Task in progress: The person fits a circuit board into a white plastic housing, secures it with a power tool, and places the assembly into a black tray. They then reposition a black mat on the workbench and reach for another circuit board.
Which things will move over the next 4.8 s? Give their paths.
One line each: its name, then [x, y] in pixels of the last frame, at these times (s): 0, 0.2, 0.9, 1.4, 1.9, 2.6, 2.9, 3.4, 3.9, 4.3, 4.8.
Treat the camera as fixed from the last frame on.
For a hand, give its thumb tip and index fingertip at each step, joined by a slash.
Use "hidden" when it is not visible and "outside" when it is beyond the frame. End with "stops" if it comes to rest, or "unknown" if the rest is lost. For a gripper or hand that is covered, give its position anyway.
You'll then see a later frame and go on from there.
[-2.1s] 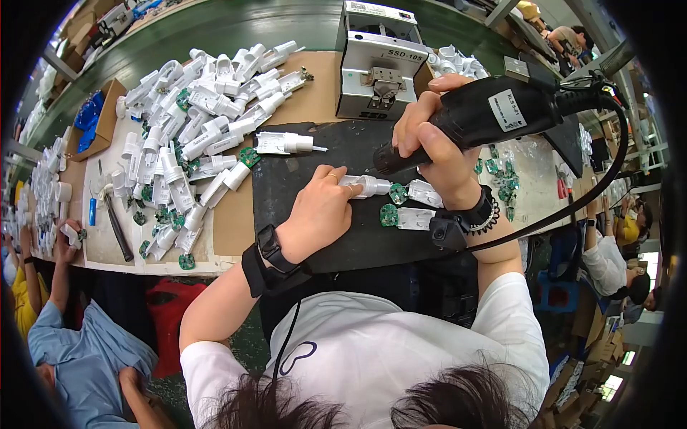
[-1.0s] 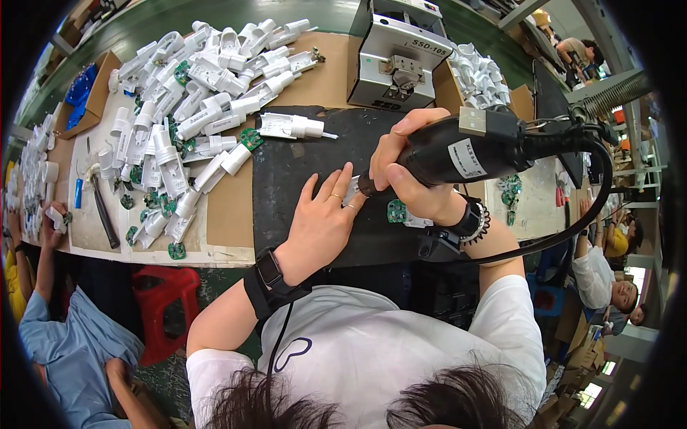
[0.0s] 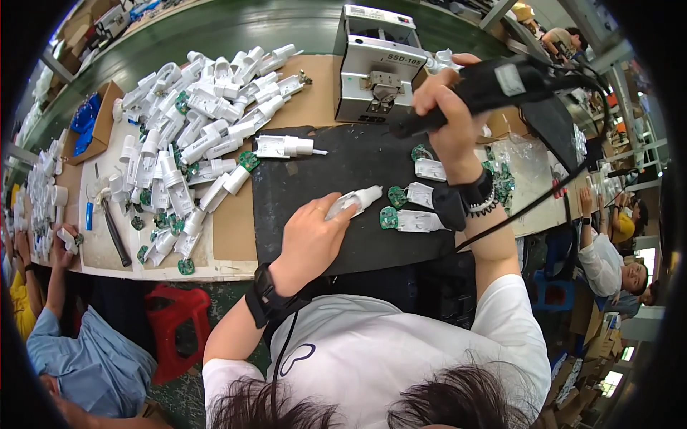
black electric screwdriver: [485, 88] [438, 78] [418, 73] [483, 93] [509, 129] [483, 177] [483, 183] [490, 191] [489, 196] [486, 173] [423, 167]
white housing with circuit board: [352, 204] [326, 203] [127, 170] hidden hidden hidden hidden hidden hidden hidden hidden
white housing with circuit board: [283, 146] [283, 146] [283, 146] [280, 147] [334, 196] [344, 203] [347, 202] [347, 202] [347, 202] [343, 202] [339, 202]
left hand: [344, 225]/[354, 208] [312, 231]/[318, 206] [134, 170]/[121, 166] [264, 159]/[265, 129] [320, 209]/[323, 177] [351, 223]/[349, 212] [353, 224]/[350, 216] [351, 226]/[347, 221] [353, 233]/[348, 225] [342, 230]/[345, 212] [339, 225]/[345, 208]
right hand: [436, 87]/[450, 52] [403, 82]/[415, 54] [382, 84]/[393, 60] [438, 97]/[448, 57] [479, 138]/[481, 86] [421, 200]/[434, 135] [427, 211]/[436, 143] [437, 223]/[449, 147] [431, 233]/[441, 159] [427, 197]/[441, 130] [358, 193]/[368, 142]

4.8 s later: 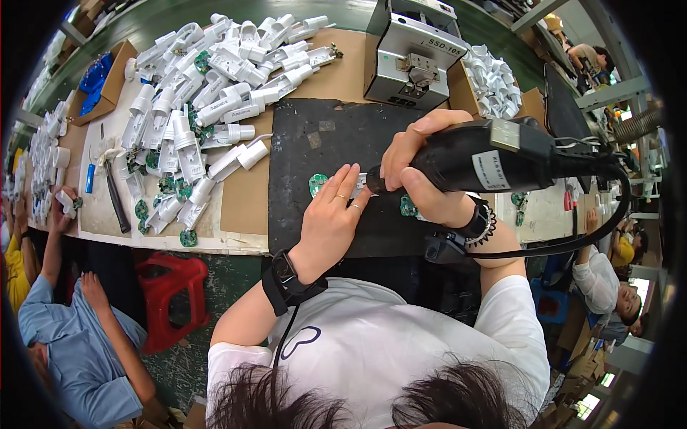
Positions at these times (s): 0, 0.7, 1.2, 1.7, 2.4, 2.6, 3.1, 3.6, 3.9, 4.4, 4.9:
black electric screwdriver: [467, 158] [444, 150] [440, 141] [537, 116] [483, 87] [484, 76] [504, 82] [591, 126] [577, 136] [570, 131] [559, 92]
white housing with circuit board: [420, 213] [420, 213] [420, 213] [420, 213] [420, 213] [420, 213] [420, 213] [420, 213] [420, 213] [439, 213] [381, 200]
left hand: [356, 206]/[365, 190] [360, 202]/[361, 193] [359, 201]/[362, 190] [354, 201]/[367, 187] [182, 108]/[176, 97] [170, 108]/[165, 97] [284, 180]/[291, 160] [391, 220]/[392, 216] [410, 227]/[424, 214] [412, 221]/[439, 214] [349, 216]/[380, 200]
right hand: [394, 175]/[414, 122] [373, 173]/[392, 133] [376, 163]/[393, 125] [498, 113]/[514, 74] [461, 115]/[498, 67] [452, 113]/[476, 62] [475, 112]/[484, 85] [556, 114]/[569, 97] [548, 127]/[562, 105] [541, 121]/[554, 96] [522, 84]/[533, 58]

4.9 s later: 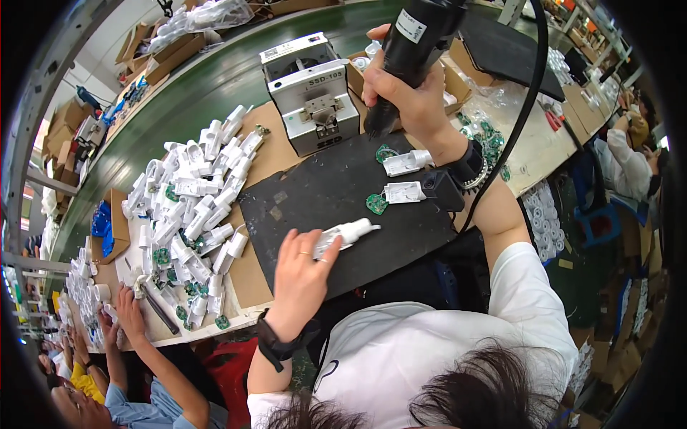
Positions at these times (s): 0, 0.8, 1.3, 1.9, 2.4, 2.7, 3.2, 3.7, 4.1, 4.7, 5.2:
black electric screwdriver: [413, 45] [330, 48] [392, 177] [380, 186] [376, 187] [424, 117] [461, 106] [460, 116] [452, 125] [439, 122] [448, 119]
white housing with circuit board: [343, 236] [359, 230] [350, 231] [350, 234] [348, 235] [360, 231] [331, 244] [285, 51] [286, 57] [278, 48] [155, 193]
left hand: [321, 261]/[338, 238] [341, 253]/[358, 231] [347, 252]/[356, 231] [350, 251]/[357, 234] [350, 251]/[357, 234] [343, 253]/[356, 232] [305, 277]/[320, 250] [281, 60]/[269, 55] [271, 53]/[283, 55] [264, 53]/[280, 47] [162, 205]/[146, 194]
right hand: [370, 73]/[369, 38] [304, 75]/[307, 56] [343, 216]/[329, 174] [342, 224]/[329, 194] [335, 226]/[331, 197] [390, 143]/[383, 90] [420, 125]/[422, 80] [419, 146]/[421, 105] [414, 151]/[414, 112] [404, 155]/[403, 117] [410, 142]/[411, 105]

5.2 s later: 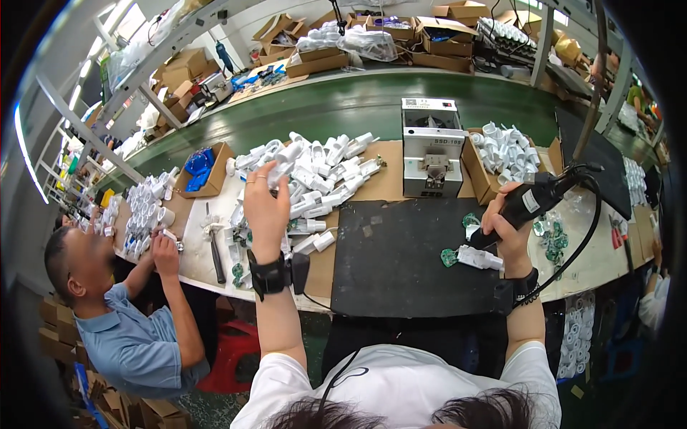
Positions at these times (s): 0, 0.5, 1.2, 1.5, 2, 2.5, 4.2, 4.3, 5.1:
black electric screwdriver: [524, 206] [540, 197] [535, 187] [533, 183] [500, 143] [460, 121] [469, 234] [469, 235] [530, 196]
white housing with circuit board: [479, 258] [479, 258] [479, 260] [468, 261] [428, 276] [435, 273] [424, 274] [424, 273] [431, 269]
left hand: [283, 179]/[273, 163] [336, 196]/[331, 181] [461, 270]/[476, 260] [449, 275]/[462, 263] [401, 289]/[427, 278] [415, 285]/[434, 273] [422, 287]/[430, 277] [422, 287]/[430, 277] [417, 279]/[419, 266]
right hand: [492, 215]/[501, 187] [503, 207]/[512, 175] unknown

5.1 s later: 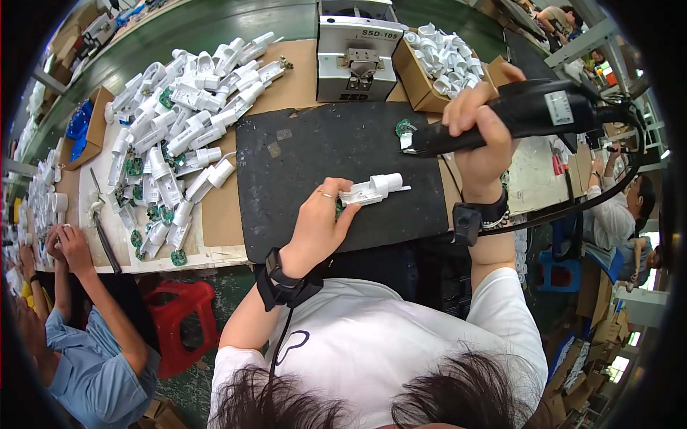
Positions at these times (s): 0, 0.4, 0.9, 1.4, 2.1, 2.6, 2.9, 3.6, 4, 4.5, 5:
black electric screwdriver: [521, 113] [507, 107] [527, 99] [552, 93] [505, 33] outside [450, 71] [416, 125] [412, 131] [460, 82] [419, 62]
white housing with circuit board: [368, 191] [284, 143] [112, 113] hidden hidden hidden hidden hidden hidden hidden hidden
white housing with circuit board: [408, 140] [408, 140] [408, 140] [428, 145] [383, 169] [367, 183] [371, 183] [358, 184] [357, 186] [371, 183] [339, 191]
left hand: [350, 204]/[352, 188] [263, 179]/[240, 170] [138, 115]/[122, 114] [407, 164]/[420, 148] [357, 186]/[376, 174] [339, 202]/[362, 185] [346, 204]/[362, 185] [350, 203]/[361, 187] [353, 205]/[361, 190] [349, 203]/[364, 185] [316, 215]/[334, 198]
right hand: [476, 108]/[490, 57] [473, 105]/[484, 66] [471, 95]/[483, 58] [497, 86]/[508, 52] [444, 37]/[453, 6] [377, 10]/outside [405, 88]/[416, 51] [376, 159]/[390, 116] [366, 164]/[384, 131] [414, 104]/[428, 67] [388, 74]/[398, 47]

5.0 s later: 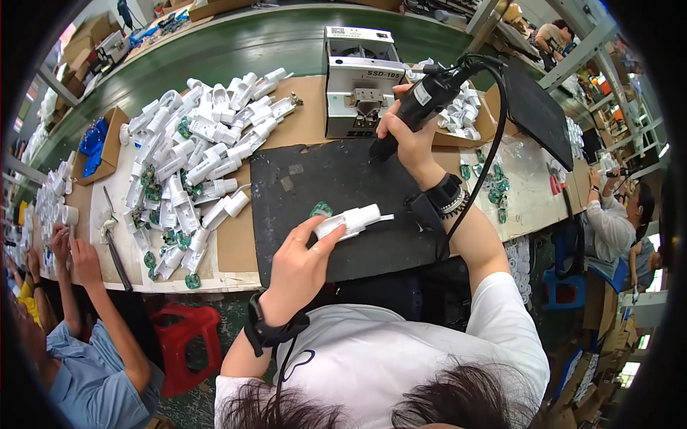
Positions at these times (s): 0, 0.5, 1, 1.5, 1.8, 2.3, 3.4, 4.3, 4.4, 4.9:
black electric screwdriver: [419, 105] [399, 93] [463, 2] [474, 60] [471, 92] [477, 96] stops
white housing with circuit board: [348, 223] [320, 246] [248, 199] [119, 172] [126, 171] [125, 164] hidden hidden hidden hidden
left hand: [326, 245]/[343, 230] [300, 267]/[309, 251] [234, 238]/[217, 214] [122, 186]/[108, 179] [128, 174]/[118, 175] [127, 175]/[114, 169] [335, 278]/[341, 248] [332, 263]/[338, 241] [330, 258]/[335, 237] [332, 252]/[336, 233]
right hand: [391, 114]/[400, 87] [366, 101]/[376, 75] [435, 5]/outside [436, 70]/[441, 40] [439, 96]/[447, 71] [482, 155]/[496, 128] [470, 234]/[470, 226] [490, 234]/[489, 230] [492, 237]/[489, 234] [513, 266]/[508, 262]

